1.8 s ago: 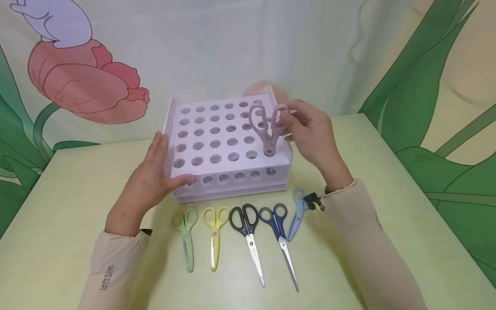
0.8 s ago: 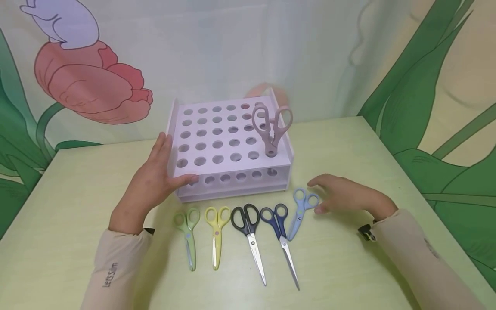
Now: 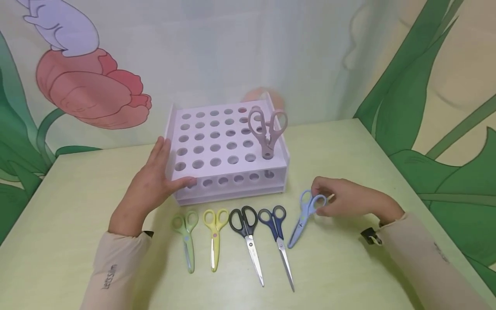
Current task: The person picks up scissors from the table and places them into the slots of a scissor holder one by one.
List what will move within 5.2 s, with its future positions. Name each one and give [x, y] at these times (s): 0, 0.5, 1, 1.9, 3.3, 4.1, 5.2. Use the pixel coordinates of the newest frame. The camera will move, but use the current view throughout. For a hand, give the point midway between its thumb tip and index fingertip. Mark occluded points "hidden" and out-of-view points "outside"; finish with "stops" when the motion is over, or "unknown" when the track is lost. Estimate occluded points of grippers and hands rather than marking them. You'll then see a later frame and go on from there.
small light-blue scissors: [304, 219] [316, 189] [288, 168] [231, 146] [232, 154] stops
right hand: [310, 202] [317, 169] [292, 148] [239, 133] [241, 177] [255, 194] [285, 218]

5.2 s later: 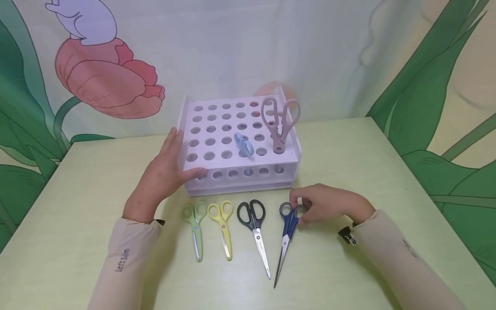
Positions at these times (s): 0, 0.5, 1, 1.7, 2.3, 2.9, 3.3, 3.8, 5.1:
navy-handled scissors: [288, 233] [291, 220] [293, 203] [278, 165] [253, 137] [230, 137] [214, 147] [207, 150] [207, 148]
right hand: [294, 214] [292, 196] [296, 174] [286, 147] [267, 123] [245, 125] [230, 141] [216, 143] [211, 137]

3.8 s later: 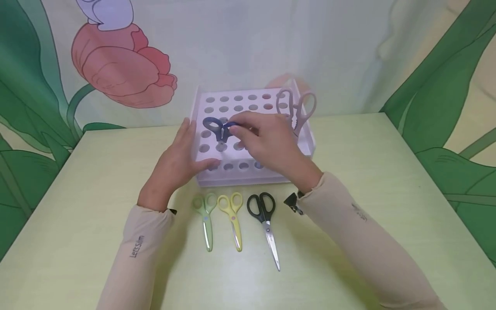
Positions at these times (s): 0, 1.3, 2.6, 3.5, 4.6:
right hand: [231, 130] [224, 126] [227, 124] [239, 115] [273, 185]

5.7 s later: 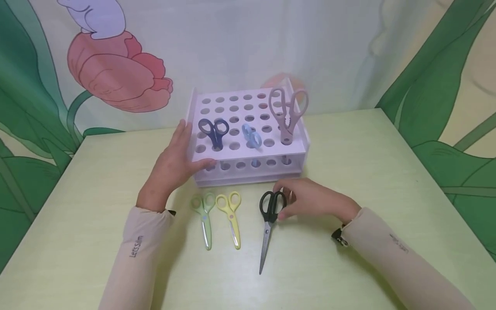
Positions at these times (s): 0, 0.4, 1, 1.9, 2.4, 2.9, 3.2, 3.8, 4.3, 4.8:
black-handled scissors: [268, 226] [273, 209] [285, 193] [308, 165] [322, 146] [332, 121] [337, 110] [324, 94] [311, 91] [290, 102]
right hand: [273, 202] [276, 178] [288, 165] [317, 142] [333, 125] [350, 104] [358, 94] [345, 79] [319, 83] [297, 100]

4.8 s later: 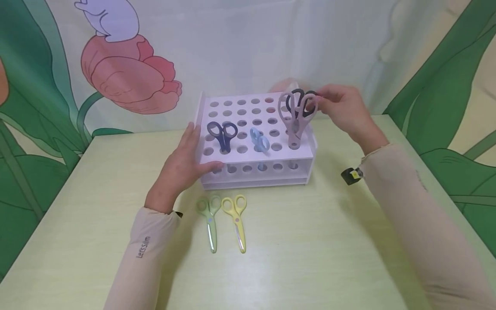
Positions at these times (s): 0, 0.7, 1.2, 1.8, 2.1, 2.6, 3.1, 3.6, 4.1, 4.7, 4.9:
black-handled scissors: [298, 106] [291, 117] [288, 119] stops
right hand: [305, 105] [298, 117] [298, 119] [300, 119] [300, 118] [307, 113] [310, 137] [307, 147] [264, 174] [241, 189] [241, 191]

